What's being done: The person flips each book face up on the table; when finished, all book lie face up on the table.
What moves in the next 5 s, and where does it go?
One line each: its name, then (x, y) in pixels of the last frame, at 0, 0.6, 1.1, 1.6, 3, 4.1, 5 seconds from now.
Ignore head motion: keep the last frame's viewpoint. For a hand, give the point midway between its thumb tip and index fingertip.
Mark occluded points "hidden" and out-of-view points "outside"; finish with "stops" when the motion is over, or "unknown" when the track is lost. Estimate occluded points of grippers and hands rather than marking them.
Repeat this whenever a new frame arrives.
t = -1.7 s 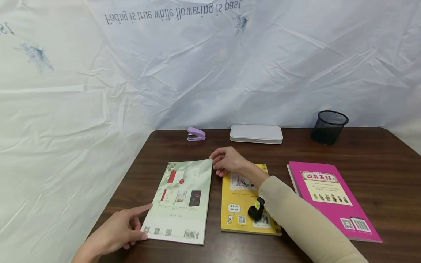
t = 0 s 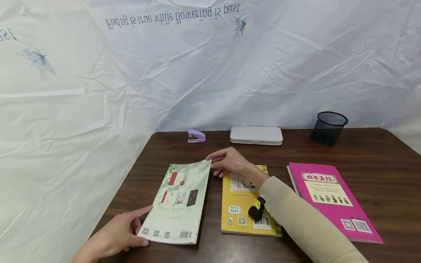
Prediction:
white and pale green book: (180, 198) (178, 196) (177, 196) (177, 196) (177, 181) (168, 167) (168, 166)
left hand: (149, 227) (149, 227) (150, 226) (148, 228) (138, 210) (122, 192) (121, 190)
right hand: (209, 163) (209, 163) (209, 162) (209, 161) (212, 151) (211, 143) (210, 139)

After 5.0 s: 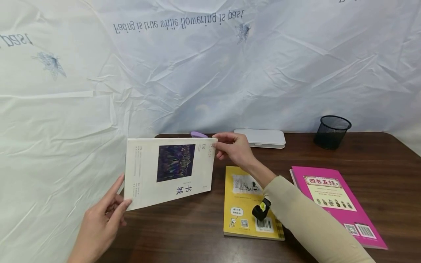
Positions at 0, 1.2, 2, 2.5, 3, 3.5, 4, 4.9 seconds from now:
white and pale green book: (172, 168) (184, 173) (189, 184) (190, 189) (192, 196) (193, 196) (193, 199) (193, 200)
left hand: (126, 191) (140, 195) (151, 206) (152, 214) (154, 222) (155, 225) (156, 227) (151, 197)
right hand: (214, 142) (221, 141) (223, 154) (221, 160) (221, 165) (221, 168) (222, 171) (226, 178)

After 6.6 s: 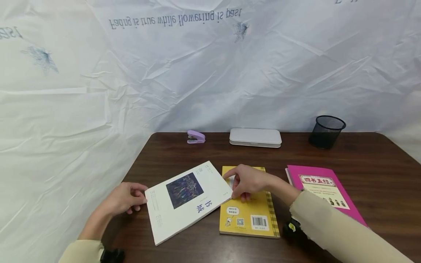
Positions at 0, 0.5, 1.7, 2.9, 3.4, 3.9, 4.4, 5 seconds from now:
white and pale green book: (187, 198) (183, 198) (176, 196) (178, 193) (180, 189) (181, 185) (184, 181) (182, 180)
left hand: (146, 198) (140, 205) (135, 215) (143, 214) (149, 209) (154, 206) (156, 203) (156, 201)
right hand: (227, 190) (224, 183) (217, 175) (213, 173) (210, 173) stops

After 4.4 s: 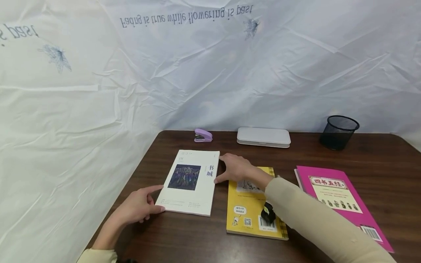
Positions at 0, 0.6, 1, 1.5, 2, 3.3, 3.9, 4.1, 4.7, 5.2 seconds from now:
left hand: (163, 200) (163, 198) (163, 195) (163, 193) (164, 193) (163, 192) (168, 187) (182, 186) (223, 203) (237, 220)
right hand: (216, 170) (216, 171) (216, 169) (216, 168) (216, 167) (216, 167) (220, 159) (225, 153) (262, 150) (275, 166)

